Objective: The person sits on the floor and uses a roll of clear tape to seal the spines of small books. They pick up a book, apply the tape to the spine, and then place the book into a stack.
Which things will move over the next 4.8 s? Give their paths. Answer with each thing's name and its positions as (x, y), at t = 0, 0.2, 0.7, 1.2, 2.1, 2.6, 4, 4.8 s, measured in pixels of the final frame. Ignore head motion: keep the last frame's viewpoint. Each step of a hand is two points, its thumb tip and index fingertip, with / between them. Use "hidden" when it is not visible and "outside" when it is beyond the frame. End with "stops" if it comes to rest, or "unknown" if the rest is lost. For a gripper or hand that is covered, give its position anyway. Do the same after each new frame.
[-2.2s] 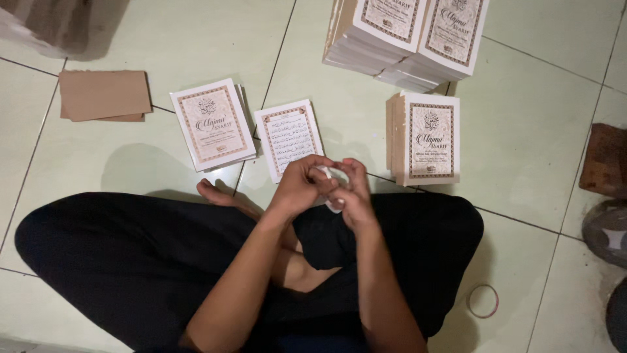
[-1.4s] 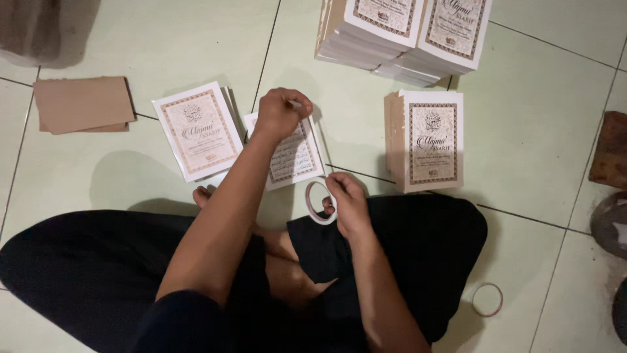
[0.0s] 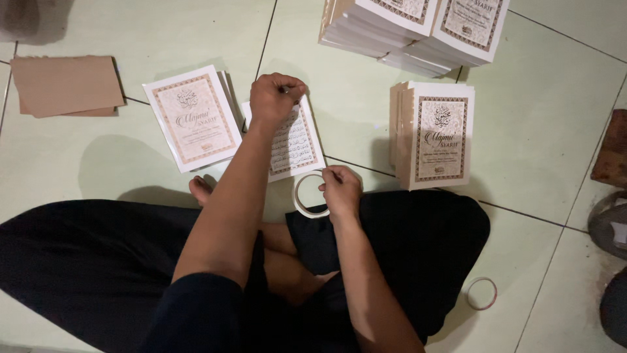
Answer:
white tape roll: (312, 195) (312, 195) (312, 194) (312, 195) (309, 193) (316, 192) (333, 204) (333, 201)
small white prayer book: (288, 137) (288, 137) (288, 137) (288, 137) (288, 137) (288, 137) (274, 134) (346, 94)
left hand: (302, 91)/(305, 89) (301, 92)/(303, 87) (302, 90)/(304, 87) (303, 90)/(304, 91) (303, 88)/(304, 90) (299, 92)/(295, 86) (313, 131)/(310, 120) (358, 114)/(370, 102)
right hand: (326, 170)/(323, 170) (326, 170)/(324, 169) (327, 171)/(323, 170) (325, 168)/(322, 172) (325, 171)/(324, 171) (334, 173)/(330, 172) (348, 190)/(348, 187) (345, 186)/(347, 185)

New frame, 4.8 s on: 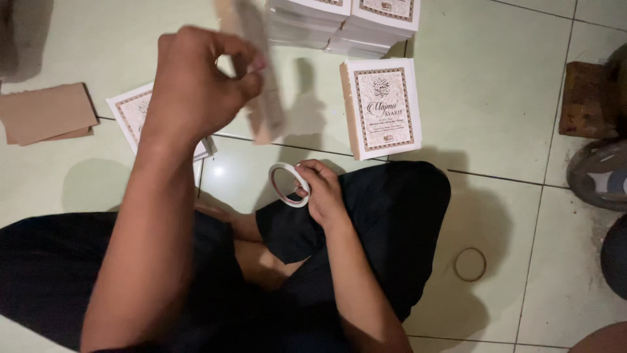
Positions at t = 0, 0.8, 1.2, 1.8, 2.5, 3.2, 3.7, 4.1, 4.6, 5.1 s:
white tape roll: (289, 184) (278, 176) (284, 187) (279, 182) (292, 176) (284, 180) (288, 175) (285, 174) (293, 175) (292, 173)
small white prayer book: (251, 69) (384, 110) stops
small white prayer book: (137, 118) (137, 118) (137, 118) (170, 126) (255, 113) (247, 125) stops
left hand: (260, 83)/(267, 70) (360, 129)/(360, 81) (266, 167)/(265, 149) (181, 145)/(148, 139) (281, 143)/(274, 121) (279, 163)/(280, 149) (283, 168)/(281, 153) (289, 168)/(287, 148) (286, 151)/(287, 143) (268, 92)/(271, 87)
right hand: (298, 169)/(300, 168) (296, 166)/(291, 161) (286, 177)/(283, 166) (284, 167)/(284, 161) (313, 170)/(311, 160) (285, 174)/(286, 158) (288, 175)/(292, 149) (282, 181)/(284, 150) (291, 175)/(301, 161) (300, 151)/(302, 152)

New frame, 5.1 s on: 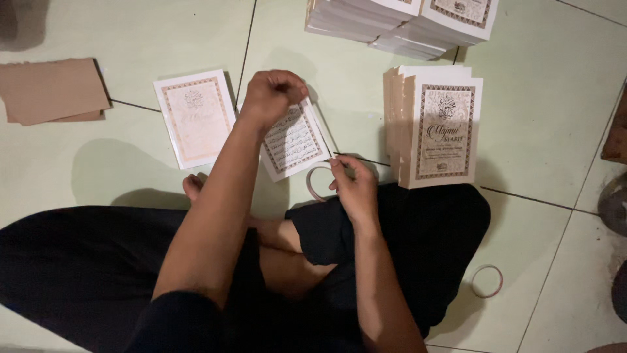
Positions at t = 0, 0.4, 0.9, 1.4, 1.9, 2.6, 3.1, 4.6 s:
left hand: (306, 91)/(311, 85) (298, 80)/(298, 79) (299, 81)/(297, 80) (298, 82)/(297, 79) (297, 82)/(296, 80) (294, 85)/(298, 84) (295, 83)/(297, 82) (314, 147)/(283, 129)

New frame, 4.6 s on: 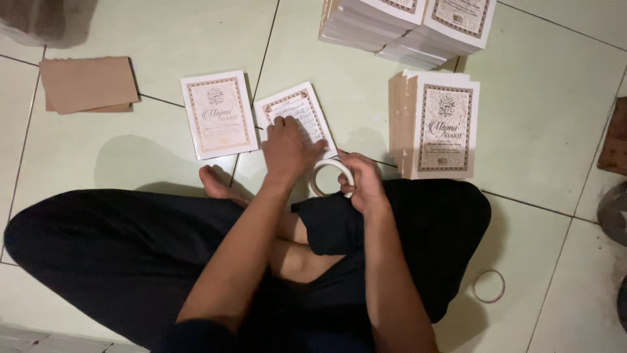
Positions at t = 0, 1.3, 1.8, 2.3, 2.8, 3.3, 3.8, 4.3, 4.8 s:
white tape roll: (331, 180) (331, 181) (323, 174) (319, 179) (331, 184) (330, 184) (327, 183) (324, 182) (344, 168)
small white prayer book: (296, 125) (372, 74) (448, 131) (457, 135) (464, 132) (472, 125) stops
small white prayer book: (218, 115) (218, 115) (218, 115) (218, 115) (218, 115) (218, 115) (218, 115) (224, 108) (284, 118)
left hand: (323, 141)/(296, 125) (324, 104)/(324, 46) (420, 148)/(401, 102) (426, 149)/(408, 117) (463, 140)/(401, 125) (468, 129)/(408, 119) (223, 123)/(194, 119) (221, 126)/(203, 129) (304, 164)/(299, 137)
right hand: (342, 158)/(344, 160) (338, 163)/(339, 165) (329, 169)/(328, 179) (318, 166)/(324, 163) (335, 163)/(333, 167) (334, 165)/(331, 167) (331, 164)/(328, 165) (333, 165)/(331, 166) (365, 160)/(366, 157)

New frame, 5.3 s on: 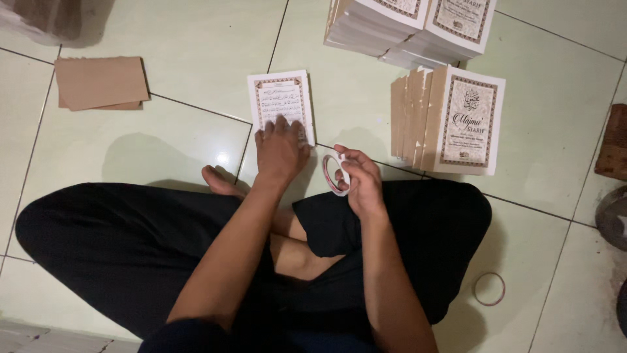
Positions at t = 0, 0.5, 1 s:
white tape roll: (336, 174) (324, 184) (319, 184)
left hand: (308, 148)/(301, 123) (318, 167)/(321, 161) (313, 167)/(316, 166)
right hand: (343, 165)/(342, 156) (320, 181)/(318, 164) (316, 181)/(316, 156)

